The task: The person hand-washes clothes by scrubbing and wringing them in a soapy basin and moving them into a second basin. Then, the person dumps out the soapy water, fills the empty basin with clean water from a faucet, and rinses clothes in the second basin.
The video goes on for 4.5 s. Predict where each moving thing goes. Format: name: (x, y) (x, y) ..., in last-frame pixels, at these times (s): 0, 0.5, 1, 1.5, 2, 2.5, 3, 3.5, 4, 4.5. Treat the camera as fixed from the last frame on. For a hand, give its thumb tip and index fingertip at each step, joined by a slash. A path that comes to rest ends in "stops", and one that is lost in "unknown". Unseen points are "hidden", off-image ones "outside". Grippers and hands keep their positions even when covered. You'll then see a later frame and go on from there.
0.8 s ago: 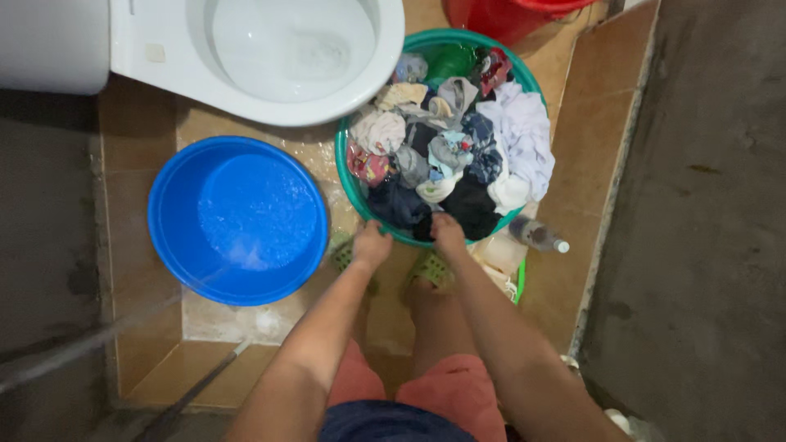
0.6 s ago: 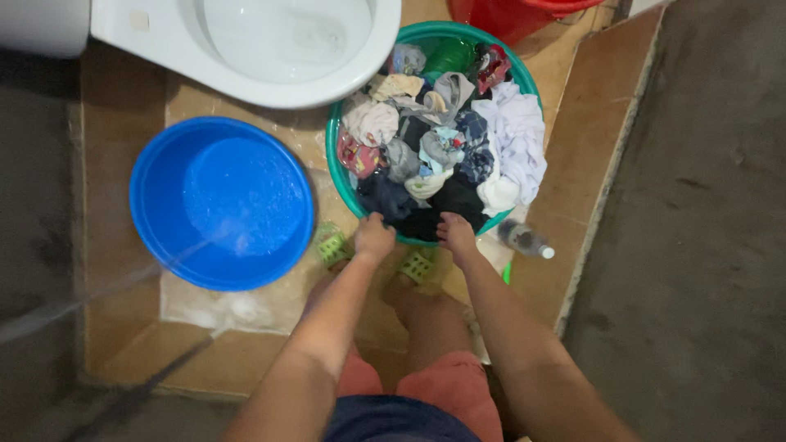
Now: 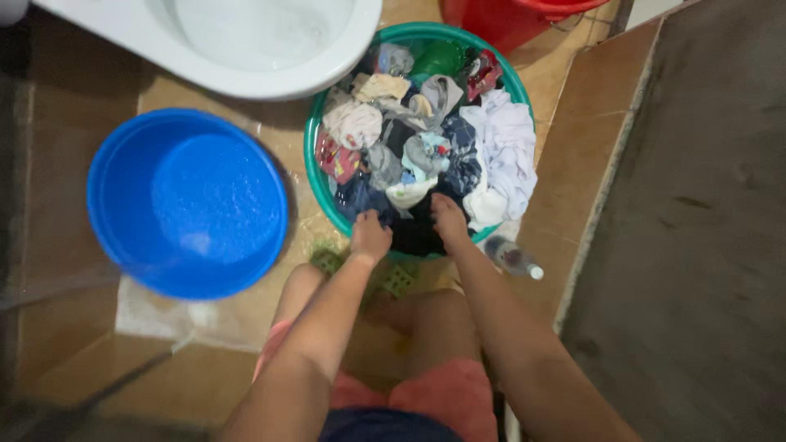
green plastic laundry basin: (419, 140) (419, 140) (419, 140) (428, 174) (428, 174) (408, 187) stops
small cream patterned garment: (352, 124) (352, 124) (352, 124) (352, 124) (352, 124) (361, 132) (356, 148) (360, 132) (379, 182) (380, 170)
pale lavender-white shirt: (505, 150) (505, 150) (461, 174) (458, 202) stops
left hand: (389, 226)/(376, 211) (407, 187)/(399, 148) (399, 179)/(392, 153) (341, 170)/(318, 138) (342, 149)/(327, 124) (360, 159)/(359, 138) (356, 167)/(354, 155) (356, 147)/(341, 121) (381, 188)/(379, 162) (355, 177)/(354, 167)
right hand: (435, 198)/(432, 196) (422, 178)/(437, 151) (494, 127)/(496, 131) (518, 157)/(548, 150) (516, 175)/(547, 171) (377, 147)/(380, 125) (359, 150)/(363, 135) (372, 135)/(370, 123) (388, 174)/(380, 161) (398, 167)/(397, 155)

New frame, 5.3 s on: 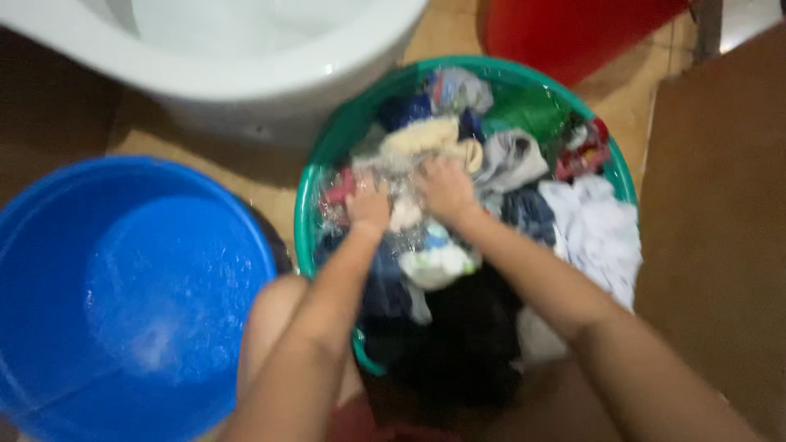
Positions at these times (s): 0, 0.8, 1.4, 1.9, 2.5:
small cream patterned garment: (404, 190) (440, 221) (408, 221) (537, 175) (452, 278)
left hand: (391, 199)/(387, 182) (419, 222)/(409, 200) (399, 216)/(389, 200) (469, 227)/(457, 206) (430, 267)/(419, 248)
right hand: (418, 195)/(415, 177) (477, 222)/(470, 196) (404, 225)/(405, 213) (541, 215)/(561, 169) (476, 270)/(469, 224)

